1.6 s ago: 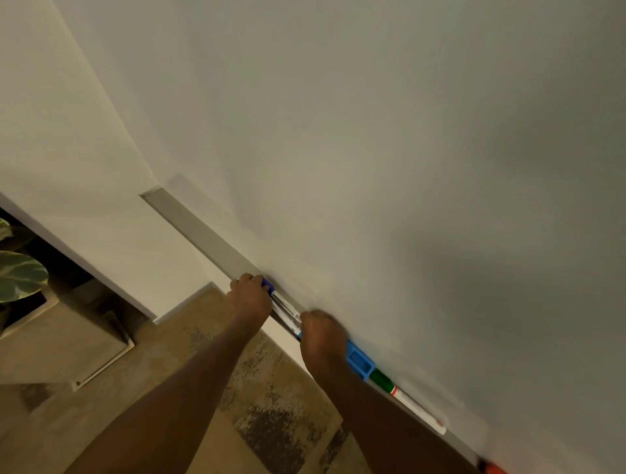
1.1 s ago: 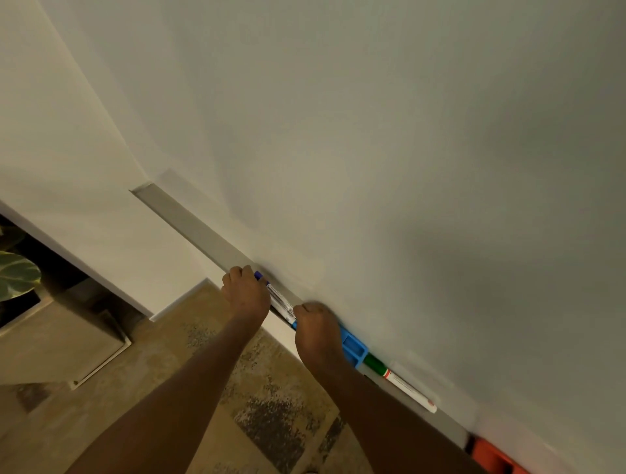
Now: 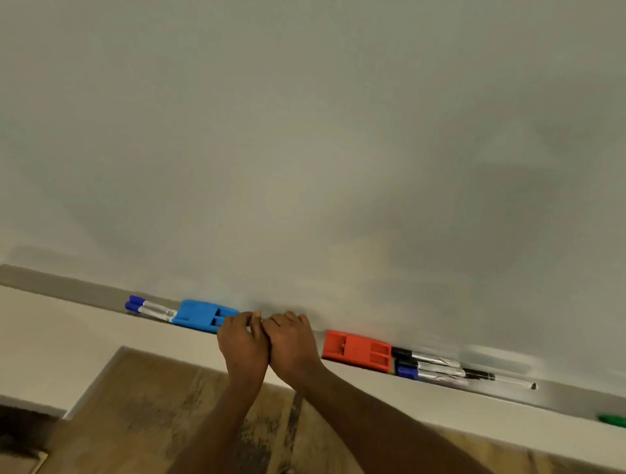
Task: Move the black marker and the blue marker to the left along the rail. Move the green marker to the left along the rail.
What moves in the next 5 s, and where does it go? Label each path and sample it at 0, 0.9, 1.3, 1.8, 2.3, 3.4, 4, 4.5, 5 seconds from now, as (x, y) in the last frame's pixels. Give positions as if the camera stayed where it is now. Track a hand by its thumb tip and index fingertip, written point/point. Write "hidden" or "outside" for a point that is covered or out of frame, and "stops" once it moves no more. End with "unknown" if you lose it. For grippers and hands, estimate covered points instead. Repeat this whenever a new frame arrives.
green-capped marker: (620, 422) (620, 422) (620, 422) (625, 425) (612, 427) (566, 391) (470, 366) (377, 342) (298, 333)
left hand: (254, 313)/(255, 321) (460, 373)/(464, 368) (514, 415)/(506, 392) (589, 439)/(578, 410) outside/(612, 415) (573, 405)/(573, 400) (466, 377)/(467, 366) (366, 341)/(367, 343) (261, 328)/(263, 320)
right hand: (268, 342)/(265, 335) (485, 383)/(478, 370) (560, 405)/(552, 395) outside outside outside (529, 391)/(525, 373) (421, 364)/(412, 356) (326, 343)/(321, 337)

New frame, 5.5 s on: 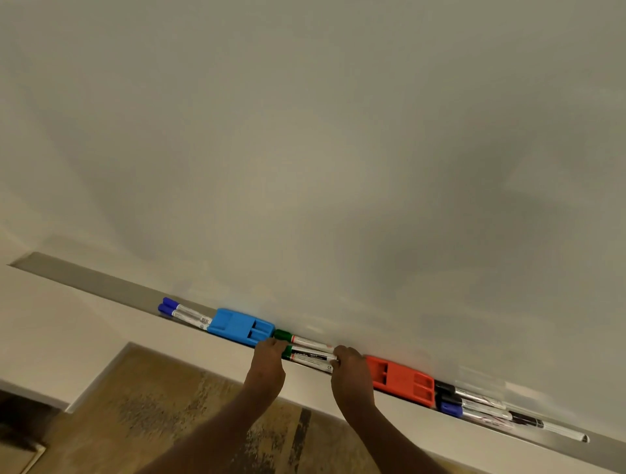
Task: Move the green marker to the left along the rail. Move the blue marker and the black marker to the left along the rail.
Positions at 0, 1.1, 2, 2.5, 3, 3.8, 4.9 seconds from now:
blue-capped marker: (477, 417) (477, 417) (474, 415) (472, 415) (482, 415) (434, 381) (230, 313)
left hand: (276, 358)/(282, 336) (318, 349)/(314, 341) (458, 410)/(452, 409) (457, 425)/(450, 405) (474, 428)/(465, 410) (419, 374)/(413, 375) (194, 302)/(199, 296)
right hand: (335, 360)/(330, 353) (342, 366)/(334, 356) (512, 420)/(504, 415) (522, 429)/(513, 430) (530, 429)/(520, 432) (483, 404)/(481, 384) (247, 321)/(246, 315)

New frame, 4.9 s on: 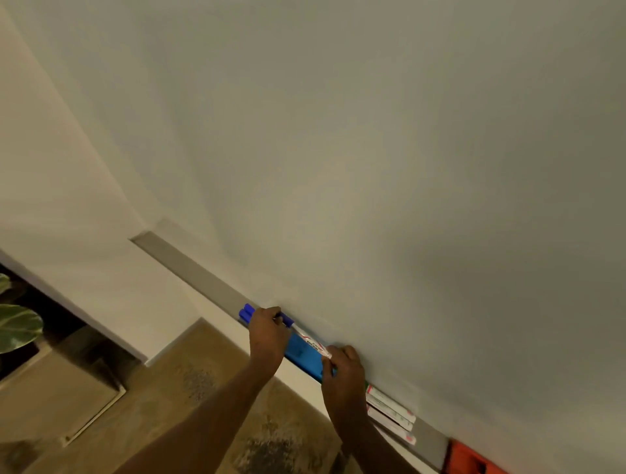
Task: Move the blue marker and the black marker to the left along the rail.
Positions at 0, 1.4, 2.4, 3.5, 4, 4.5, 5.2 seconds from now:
blue-capped marker: (305, 337) (270, 318) stops
left hand: (275, 321)/(280, 314) (246, 311)/(254, 303) (375, 389)/(380, 395) outside outside outside outside
right hand: (325, 357)/(325, 349) (285, 372)/(284, 348) (384, 412)/(384, 405) outside outside outside outside

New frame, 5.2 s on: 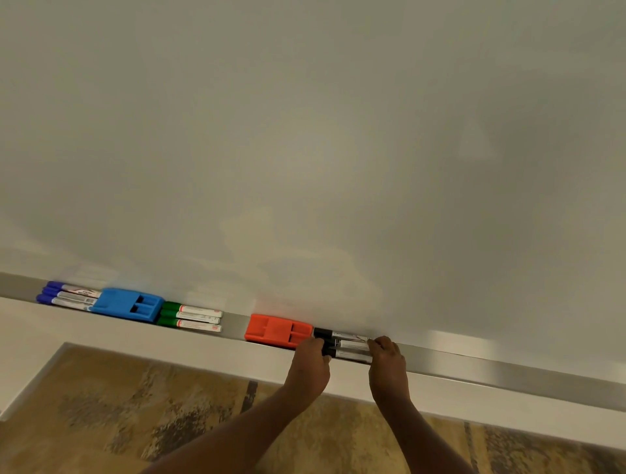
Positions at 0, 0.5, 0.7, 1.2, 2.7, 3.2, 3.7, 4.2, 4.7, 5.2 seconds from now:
green-capped marker: (191, 317) (191, 317) (191, 317) (191, 317) (191, 317) (191, 317) (186, 313) (201, 318) (210, 319) (207, 319)
blue-capped marker: (74, 289) (74, 289) (74, 289) (74, 289) (74, 289) (78, 290) (87, 292) (107, 295) (115, 296) (106, 295)
blue whiteboard eraser: (128, 305) (128, 305) (128, 305) (128, 305) (128, 305) (149, 302) (147, 301) (162, 306) (173, 307) (148, 307)
blue-capped marker: (69, 296) (69, 296) (69, 296) (69, 296) (69, 296) (74, 297) (84, 300) (103, 302) (113, 305) (101, 301)
blue-capped marker: (64, 303) (64, 303) (64, 303) (64, 303) (64, 303) (71, 305) (82, 307) (100, 310) (110, 312) (96, 309)
green-capped marker: (193, 310) (193, 310) (193, 310) (193, 310) (193, 310) (193, 310) (188, 307) (203, 310) stops
left hand: (328, 354)/(325, 341) (323, 356)/(319, 339) (322, 356)/(319, 341) (311, 341)/(312, 341) (75, 278)/(85, 290) (38, 283)/(39, 286) (48, 284)/(54, 288) (70, 287)/(75, 294) (82, 289)/(82, 293) (134, 299)/(130, 293)
right hand: (382, 373)/(370, 353) (380, 369)/(368, 348) (383, 372)/(368, 351) (354, 369)/(344, 350) (119, 321)/(119, 314) (102, 315)/(94, 307) (106, 315)/(98, 308) (124, 314)/(117, 308) (140, 317)/(131, 310) (164, 324)/(159, 311)

